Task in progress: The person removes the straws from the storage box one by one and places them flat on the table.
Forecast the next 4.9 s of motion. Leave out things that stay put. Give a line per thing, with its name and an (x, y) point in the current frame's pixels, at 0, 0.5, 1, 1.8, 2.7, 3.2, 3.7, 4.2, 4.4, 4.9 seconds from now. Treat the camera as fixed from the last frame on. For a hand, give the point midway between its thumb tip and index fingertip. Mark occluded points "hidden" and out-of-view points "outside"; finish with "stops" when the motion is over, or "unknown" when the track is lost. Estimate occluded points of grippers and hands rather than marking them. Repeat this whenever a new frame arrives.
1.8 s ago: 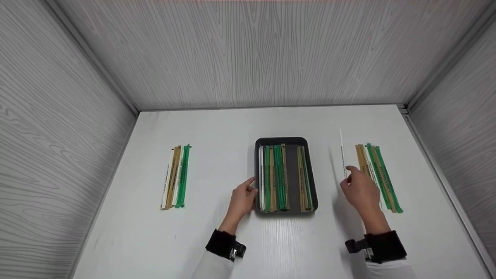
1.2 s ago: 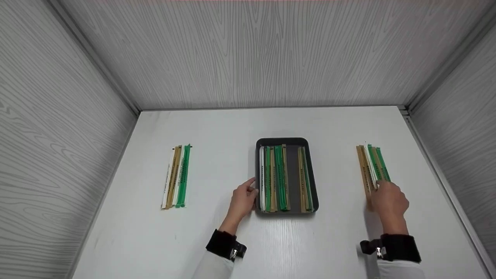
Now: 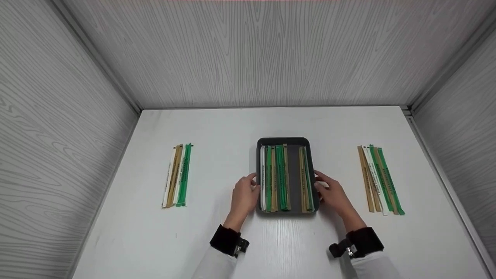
green wrapped straw: (283, 177) (283, 177) (281, 176) (283, 175) (281, 174) (262, 158) (215, 165) (195, 169) (195, 173) (197, 173)
left hand: (255, 175) (282, 195) (281, 200) (274, 197) (273, 194) (256, 178) (211, 181) (190, 185) stops

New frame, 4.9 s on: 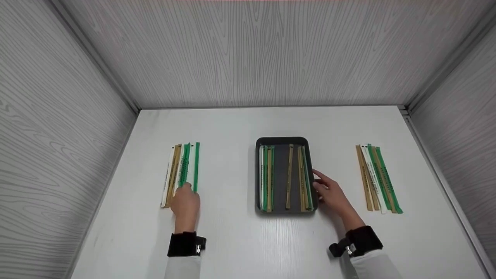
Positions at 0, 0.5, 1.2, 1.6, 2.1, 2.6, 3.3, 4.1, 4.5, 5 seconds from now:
brown wrapped straw: (269, 179) (269, 179) (269, 178) (275, 177) (275, 176) (272, 175) (246, 157) (187, 168) (189, 173) (192, 172)
left hand: (189, 186) (244, 180) (269, 191) (269, 193) (269, 191) (270, 193) (242, 172) (184, 176) (183, 179) (192, 172)

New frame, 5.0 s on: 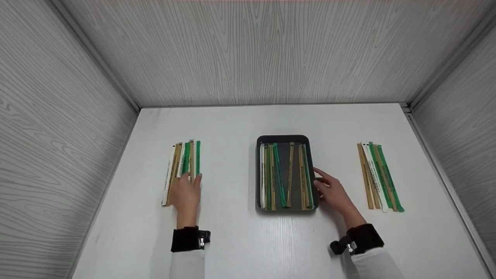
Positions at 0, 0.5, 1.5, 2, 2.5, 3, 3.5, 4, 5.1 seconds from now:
brown wrapped straw: (273, 177) (273, 177) (274, 175) (275, 174) (272, 166) (227, 155) (185, 164) (172, 175) (171, 177)
left hand: (193, 170) (247, 167) (270, 186) (270, 182) (263, 174) (221, 164) (181, 173) (166, 183) (211, 171)

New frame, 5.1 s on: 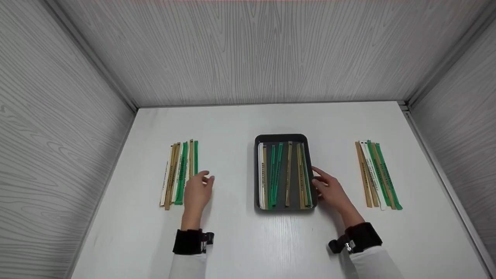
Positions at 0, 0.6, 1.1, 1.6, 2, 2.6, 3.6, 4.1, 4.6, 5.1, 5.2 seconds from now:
brown wrapped straw: (288, 174) (288, 174) (288, 174) (288, 174) (288, 174) (289, 172) (315, 158) (353, 166) (359, 172) stops
left hand: (209, 171) (251, 176) stops
right hand: (309, 169) (309, 170) (308, 170) (309, 168) (294, 169) (283, 173) (313, 164) (350, 168) (359, 170) (322, 167) (315, 168)

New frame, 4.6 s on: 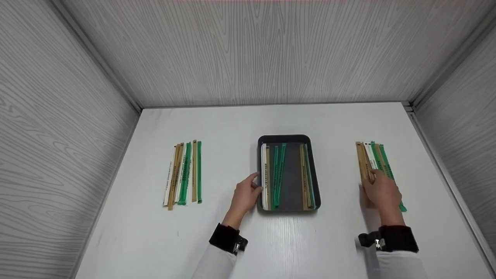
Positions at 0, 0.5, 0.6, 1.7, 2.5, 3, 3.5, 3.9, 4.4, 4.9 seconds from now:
brown wrapped straw: (304, 177) (304, 177) (304, 177) (298, 175) (296, 172) (320, 158) (367, 164) (381, 174) stops
right hand: (363, 171) (325, 168) (319, 170) (293, 186) (296, 183) (322, 167) (366, 172) (379, 179) (379, 174) (336, 163)

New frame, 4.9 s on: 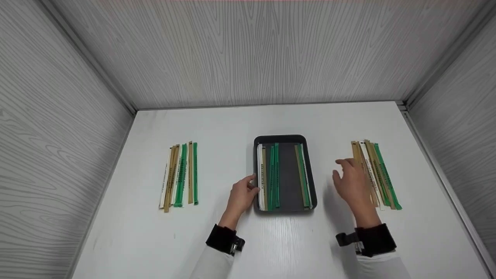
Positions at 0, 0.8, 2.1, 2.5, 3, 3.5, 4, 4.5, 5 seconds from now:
green wrapped straw: (277, 175) (277, 176) (297, 162) (339, 158) (365, 171) (361, 175) stops
right hand: (332, 162) (274, 182) (301, 171) (338, 169) (362, 177) (361, 176) (318, 173) (297, 184) (298, 189)

